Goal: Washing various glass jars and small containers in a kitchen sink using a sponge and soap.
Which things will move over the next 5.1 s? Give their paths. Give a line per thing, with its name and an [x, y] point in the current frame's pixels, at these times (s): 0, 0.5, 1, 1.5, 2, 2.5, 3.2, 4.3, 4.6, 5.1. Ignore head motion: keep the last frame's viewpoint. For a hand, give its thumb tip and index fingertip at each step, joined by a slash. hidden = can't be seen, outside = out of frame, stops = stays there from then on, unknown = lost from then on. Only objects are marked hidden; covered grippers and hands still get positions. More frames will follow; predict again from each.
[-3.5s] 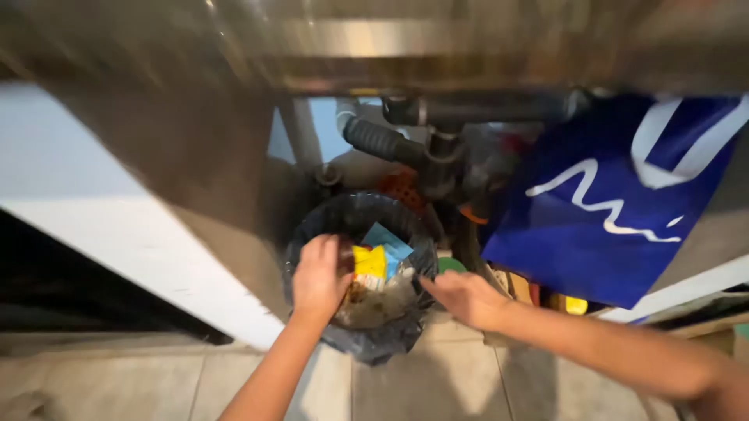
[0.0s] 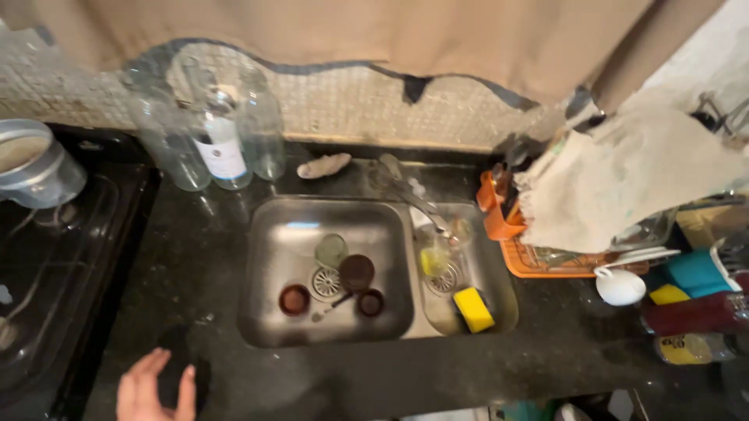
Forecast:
stainless steel electric kettle: hidden [515, 322] [380, 286] [373, 278] [377, 280] [381, 279] [366, 298] [344, 309] [348, 319] [392, 313]
left hand: [190, 373]/[166, 358] [211, 393]/[195, 381] [215, 400]/[195, 388] [196, 394]/[172, 386] [192, 397]/[173, 385] [190, 399]/[172, 386] [185, 397]/[165, 387] stops

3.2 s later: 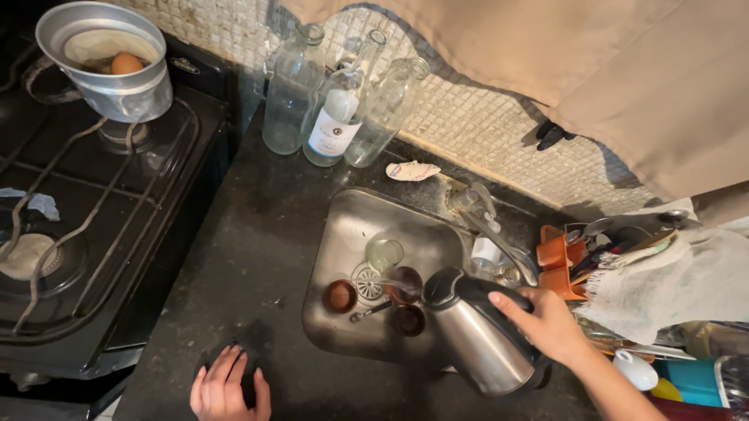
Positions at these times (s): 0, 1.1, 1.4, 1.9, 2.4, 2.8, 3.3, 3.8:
stainless steel electric kettle: [483, 331] [469, 339] [472, 351] [510, 355] [520, 359] [528, 371] [531, 391] [533, 389]
right hand: [497, 300]/[507, 316] [480, 317]/[500, 333] [482, 324]/[503, 341] [525, 317]/[545, 346] [538, 314]/[560, 348] [541, 329]/[569, 361] [545, 352]/[570, 378] [542, 350]/[564, 373]

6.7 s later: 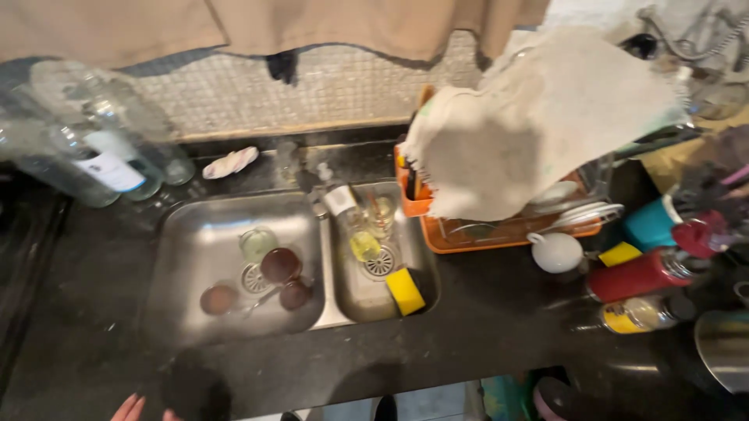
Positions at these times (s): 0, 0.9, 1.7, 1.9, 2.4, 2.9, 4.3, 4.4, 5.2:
larger brown clay bowl: [280, 265] [280, 265] [280, 265] [280, 265] [297, 261] [294, 244] [318, 252] stops
small brown clay bowl: [295, 295] [295, 295] [295, 295] [295, 295] [295, 295] [295, 295] [310, 289] [315, 291] [287, 221]

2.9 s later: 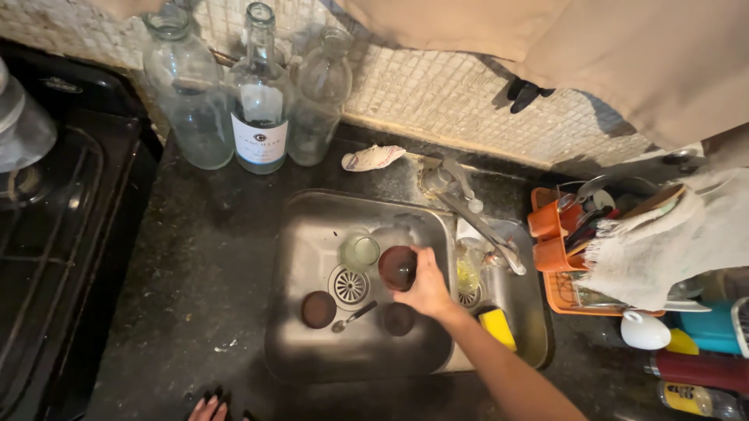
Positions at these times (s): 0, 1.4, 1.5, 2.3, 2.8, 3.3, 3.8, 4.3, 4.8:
small brown clay bowl: [398, 318] [400, 318] [399, 318] [401, 243] [403, 266] stops
small brown clay bowl: [318, 309] [318, 309] [318, 309] [318, 309] [318, 309] [320, 307] [322, 304] [388, 253] [399, 264]
left hand: [222, 401]/[223, 389] outside/[230, 408] [253, 420]/[229, 407] [248, 420]/[223, 410] stops
right hand: [397, 295]/[412, 252] [391, 338]/[416, 303] [392, 345]/[408, 298] [403, 266]/[395, 228] [401, 289]/[411, 244] [323, 332]/[319, 284] [329, 327]/[327, 283] [390, 276]/[394, 235] [409, 290]/[406, 238]

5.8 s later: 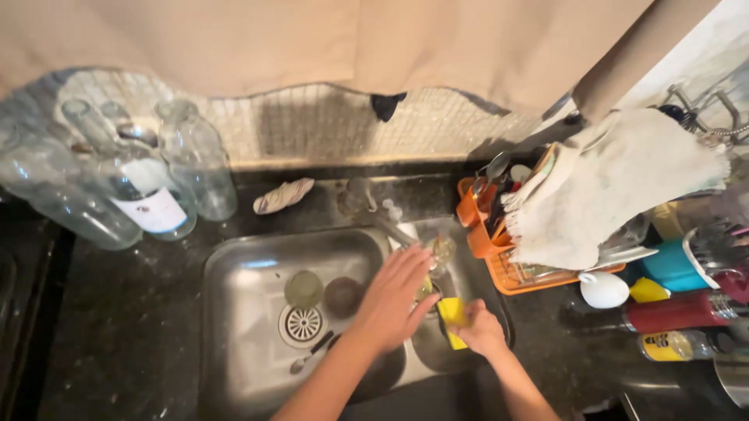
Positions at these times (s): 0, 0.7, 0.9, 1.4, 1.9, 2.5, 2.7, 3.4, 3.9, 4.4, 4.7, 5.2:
yellow sponge: [455, 322] [334, 317] [336, 305] [340, 293] [337, 297] [341, 299] [336, 317] [343, 326] [344, 328] [329, 333] [325, 340] [339, 305]
clear dish soap bottle: [407, 237] [407, 237] [407, 237] [407, 237] [407, 237] [402, 250] [402, 254] [422, 274] [441, 282] [444, 290] [441, 280] [443, 277]
metal swivel faucet: [396, 234] [347, 242] stops
left hand: [435, 298]/[432, 258] [332, 302]/[333, 296] [327, 289]/[331, 284] [312, 277]/[334, 273] [335, 283]/[337, 280] [334, 284]/[337, 278] [320, 303]/[329, 298] [316, 310]/[340, 312] [313, 312]/[340, 316] [304, 316]/[327, 314] [304, 314]/[331, 319] [344, 296]/[343, 292]
right hand: [455, 330]/[471, 313] [348, 325]/[351, 303] [392, 208]/[377, 225] [349, 173]/[338, 180] [389, 221]/[403, 194] [396, 255]/[414, 217] [391, 254]/[412, 234] [354, 327]/[327, 304] [373, 320]/[347, 292] [428, 307]/[449, 263] [427, 285]/[455, 272] [351, 222]/[355, 193]

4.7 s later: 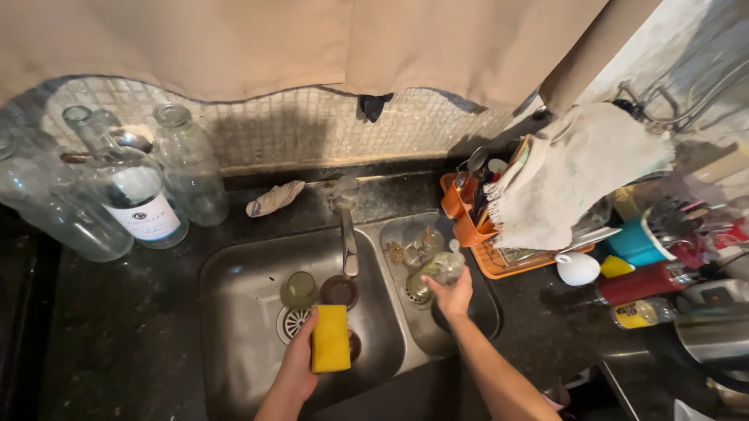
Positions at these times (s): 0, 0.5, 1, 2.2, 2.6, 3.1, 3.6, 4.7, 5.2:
small brown clay bowl: [352, 346] [352, 346] [352, 346] [352, 346] [348, 350] [347, 345] [350, 349] [329, 333] [344, 332]
yellow sponge: [331, 338] [341, 303] [339, 297] [419, 297] [411, 304] [411, 304] [416, 298] [326, 312] [341, 317]
left hand: [312, 313]/[337, 316] [348, 294]/[346, 290] [344, 287]/[343, 284] [331, 361]/[329, 334] [338, 371]/[350, 331] [343, 369]/[350, 325] [335, 360]/[351, 334] [318, 318]/[333, 316] [326, 313]/[346, 312]
right hand: [424, 279]/[449, 265] [353, 220]/[356, 192] [343, 185]/[345, 181] [409, 297]/[421, 297] [405, 301]/[419, 312] [408, 299]/[421, 311] [410, 294]/[425, 310] [334, 316]/[332, 293] [354, 333]/[343, 316]

